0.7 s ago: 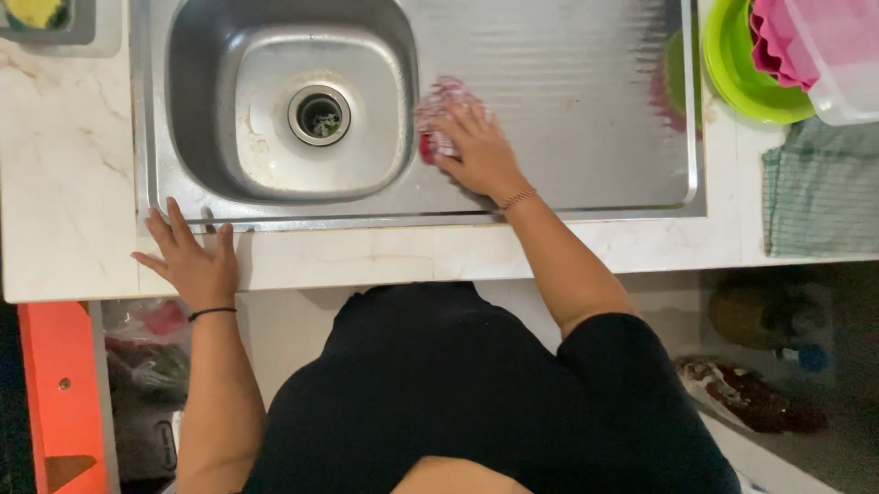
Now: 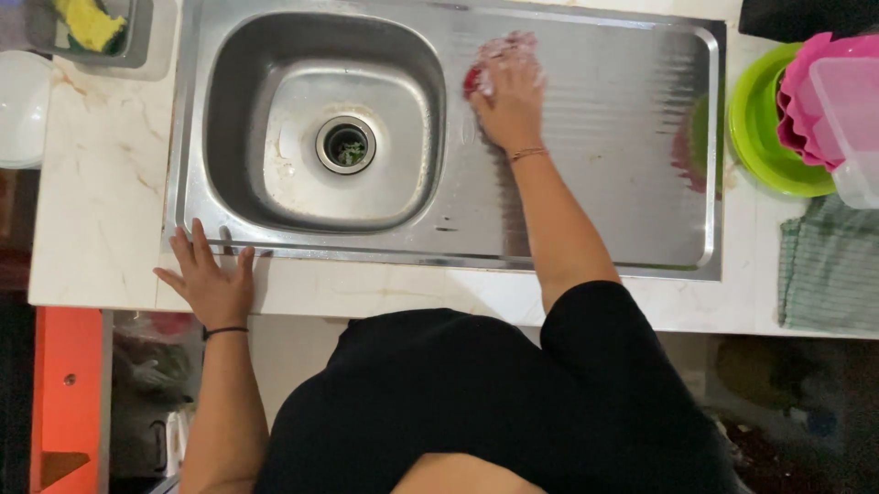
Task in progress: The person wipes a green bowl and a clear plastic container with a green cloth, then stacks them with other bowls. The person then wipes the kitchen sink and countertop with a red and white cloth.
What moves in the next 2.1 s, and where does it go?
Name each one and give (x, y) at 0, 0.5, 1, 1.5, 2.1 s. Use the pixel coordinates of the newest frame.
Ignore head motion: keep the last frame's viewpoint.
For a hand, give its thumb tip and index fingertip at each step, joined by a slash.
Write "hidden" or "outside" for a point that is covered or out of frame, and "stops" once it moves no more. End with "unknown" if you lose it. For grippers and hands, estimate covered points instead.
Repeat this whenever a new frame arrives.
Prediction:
red and white checkered cloth: (503, 66) (667, 24) outside outside outside
left hand: (252, 247)/(194, 219) (242, 227)/(185, 198) (229, 214)/(170, 192) (120, 336)/(123, 336) (105, 354)/(108, 351)
right hand: (483, 95)/(500, 58) (620, 26)/(671, 7) (399, 39)/outside outside (371, 30)/outside

